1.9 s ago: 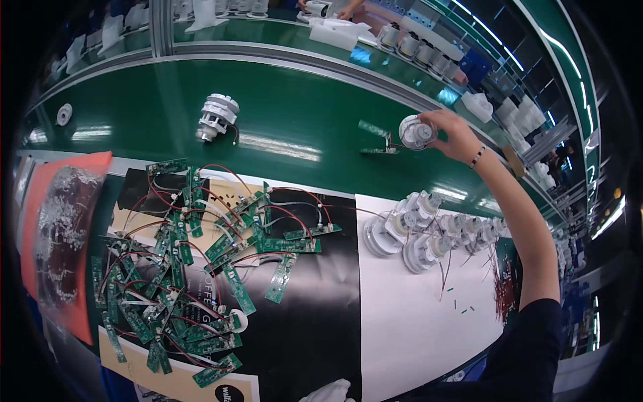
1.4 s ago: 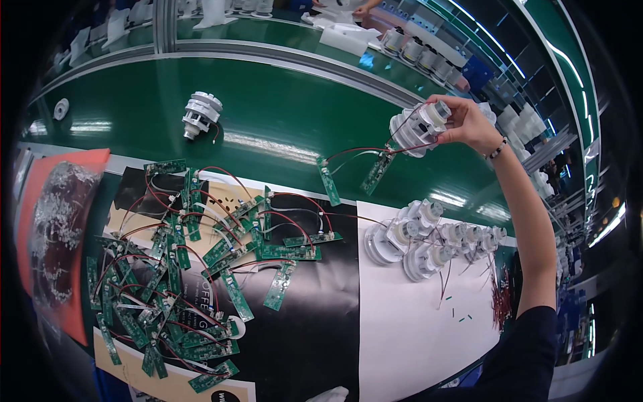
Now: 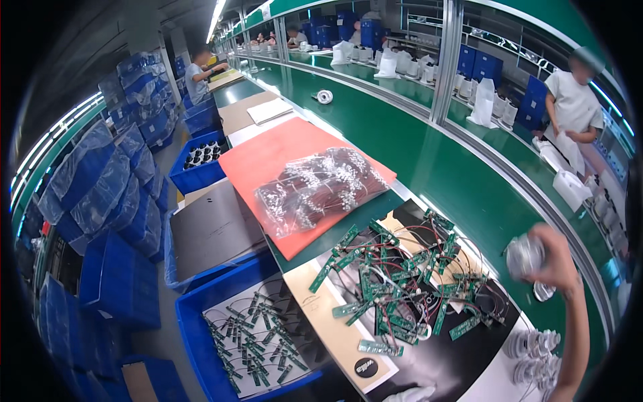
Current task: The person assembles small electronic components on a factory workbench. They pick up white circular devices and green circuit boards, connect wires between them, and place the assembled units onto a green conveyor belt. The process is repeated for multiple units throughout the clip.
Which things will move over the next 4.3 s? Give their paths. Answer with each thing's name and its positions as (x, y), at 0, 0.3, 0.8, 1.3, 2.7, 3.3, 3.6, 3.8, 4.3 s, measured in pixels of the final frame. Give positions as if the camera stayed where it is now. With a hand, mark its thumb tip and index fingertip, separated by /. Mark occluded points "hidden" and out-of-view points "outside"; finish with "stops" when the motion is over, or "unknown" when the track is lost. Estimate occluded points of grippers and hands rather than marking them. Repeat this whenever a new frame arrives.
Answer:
white round motor unit: (524, 256) outside outside outside outside outside stops
left hand: outside/(434, 390) (420, 396)/(431, 385) outside outside outside outside stops
right hand: (525, 273)/(532, 239) outside unknown

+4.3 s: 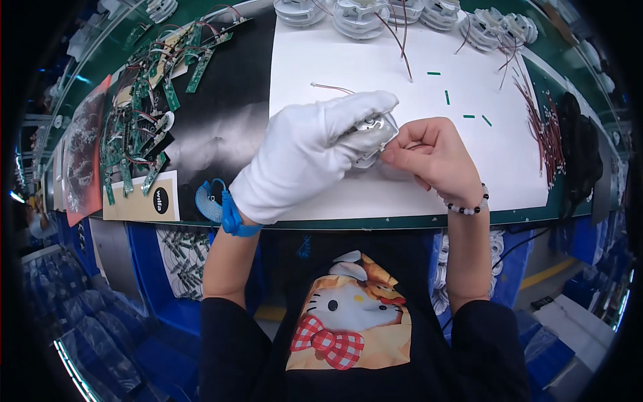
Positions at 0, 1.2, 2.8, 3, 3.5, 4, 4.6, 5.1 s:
wired pair of green circuit boards: hidden (201, 87) (305, 187) (306, 186) (309, 190) (316, 195) (318, 203) (297, 196)
red and black wire: (407, 150) (400, 181) (375, 192) (380, 192) (385, 192) (387, 194) (387, 197) (361, 198)
left hand: (378, 135)/(388, 104) (220, 78)/(203, 99) (310, 211)/(313, 208) (312, 210)/(317, 203) (325, 216)/(330, 206) (325, 226)/(324, 219) (331, 235)/(328, 224) (304, 221)/(308, 214)
right hand: (384, 156)/(385, 158) (407, 202)/(401, 204) (354, 207)/(360, 204) (357, 207)/(358, 204) (365, 204)/(363, 202) (362, 214)/(355, 203) (364, 219)/(354, 213) (405, 91)/(406, 98)

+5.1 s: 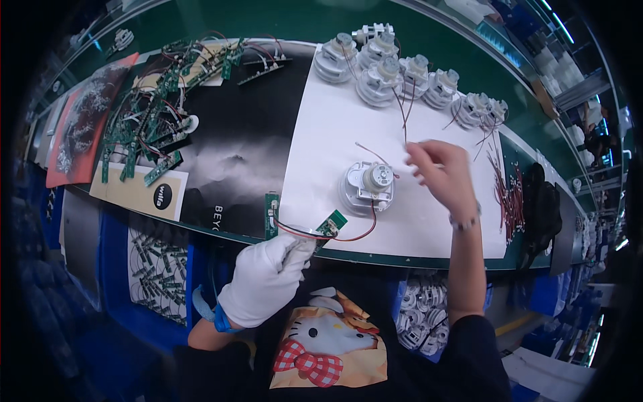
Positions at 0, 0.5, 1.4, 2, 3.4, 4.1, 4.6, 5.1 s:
white round motor unit: (368, 187) (368, 187) (368, 187) (368, 187) (368, 187) (368, 187) (368, 187) (353, 208)
wired pair of green circuit boards: (304, 223) (302, 219) (296, 220) (290, 230) (318, 221) (332, 199) (307, 171) (311, 160)
red and black wire: (366, 232) (366, 232) (366, 232) (366, 232) (366, 232) (366, 232) (366, 232) (337, 178)
left hand: (308, 246)/(309, 241) (308, 241)/(307, 237) (309, 240)/(311, 226) (312, 252)/(316, 236) (317, 240)/(323, 225) (312, 203)/(316, 200) (296, 171)/(302, 166) (289, 156)/(290, 144)
right hand: (403, 156)/(401, 161) (379, 140)/(371, 127) (358, 223)/(360, 221) (359, 227)/(360, 228) (369, 224)/(369, 222) (362, 199)/(362, 206) (412, 153)/(410, 117) (333, 237)/(352, 168)

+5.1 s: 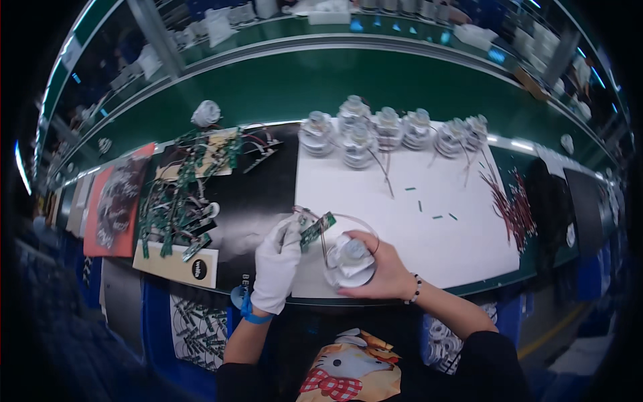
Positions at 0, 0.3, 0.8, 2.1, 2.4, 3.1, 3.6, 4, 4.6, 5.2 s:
white round motor unit: (351, 261) (322, 191) stops
white round motor unit: (206, 114) (206, 114) (206, 114) (393, 256) (368, 236) (350, 247) (350, 247) (350, 247) (350, 247) (363, 252)
wired pair of green circuit boards: (311, 228) (283, 202) stops
red and black wire: hidden hidden hidden hidden hidden hidden (502, 207) (509, 205) (559, 191) (381, 266)
left hand: (293, 228)/(293, 217) (285, 238)/(263, 217) (280, 275)/(282, 268) (382, 259)/(382, 220) (368, 235)/(355, 201) (301, 245)/(295, 213) (298, 234)/(299, 213) (306, 236)/(305, 214) (317, 236)/(317, 213) (359, 256)/(360, 228)
right hand: (340, 287)/(345, 228) (321, 220)/(334, 161) (178, 106)/(179, 83) (406, 260)/(410, 235) (489, 211)/(493, 206) (501, 191)/(503, 190) (492, 204)/(494, 198) (505, 197)/(507, 196) (564, 180)/(565, 176) (373, 268)/(372, 267)

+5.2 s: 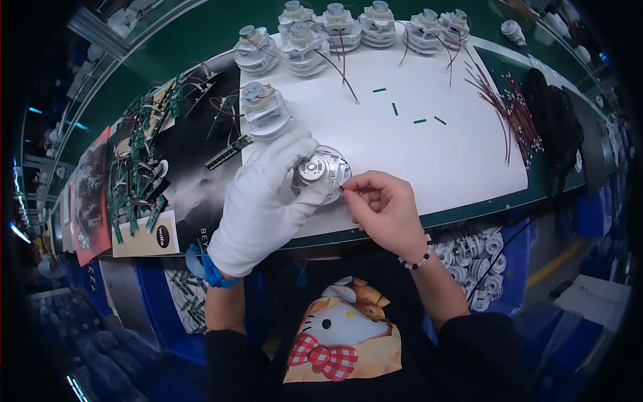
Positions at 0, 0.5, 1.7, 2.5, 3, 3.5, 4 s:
wired pair of green circuit boards: (156, 212) (156, 212) (160, 209) (201, 216) (222, 219) (264, 247) (271, 240)
red and black wire: (354, 191) (353, 184) (369, 216) (355, 227) (324, 240) (299, 238) (299, 236)
left hand: (318, 182)/(310, 143) (308, 185)/(306, 148) (159, 215)/(151, 214) (200, 212)/(199, 223) (245, 233)/(240, 232) (285, 273)/(283, 262) (291, 270)/(286, 255)
right hand: (343, 195)/(342, 194) (340, 184)/(336, 189) (393, 228)/(386, 223) (375, 241)/(373, 240) (337, 257)/(340, 251) (309, 239)/(313, 231) (309, 236)/(313, 233)

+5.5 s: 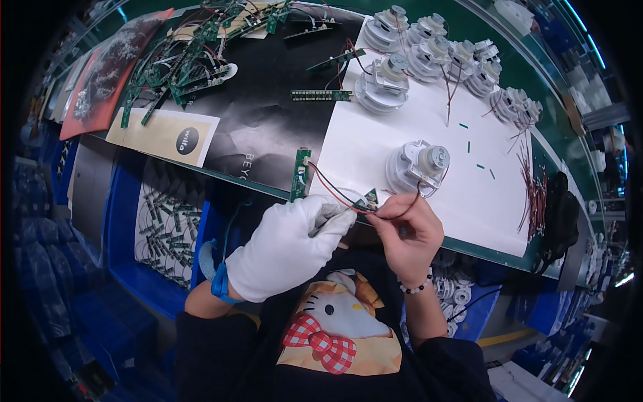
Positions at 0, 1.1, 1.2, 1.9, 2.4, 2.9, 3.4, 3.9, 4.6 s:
white round motor unit: (418, 168) (420, 167) (422, 166) (437, 171) stops
wired pair of green circuit boards: (333, 193) (340, 194) (341, 193) (347, 194) (355, 196) stops
red and black wire: (409, 208) (420, 215) (420, 215) (420, 215) (420, 215) (420, 215) (420, 215) (420, 215) hidden
left hand: (349, 223)/(340, 222) (339, 215)/(338, 211) (340, 215)/(340, 210) (353, 216)/(350, 207) (364, 223)/(365, 211) (364, 225)/(364, 215) (359, 225)/(358, 217) (366, 227)/(364, 216) (368, 227)/(366, 217)
right hand: (370, 216)/(379, 208) (422, 194)/(427, 190) (424, 188)/(429, 185) (400, 252)/(394, 252) (413, 208)/(416, 208) (414, 208)/(418, 203) (446, 216)/(438, 193) (435, 211)/(433, 200) (417, 209)/(420, 208)

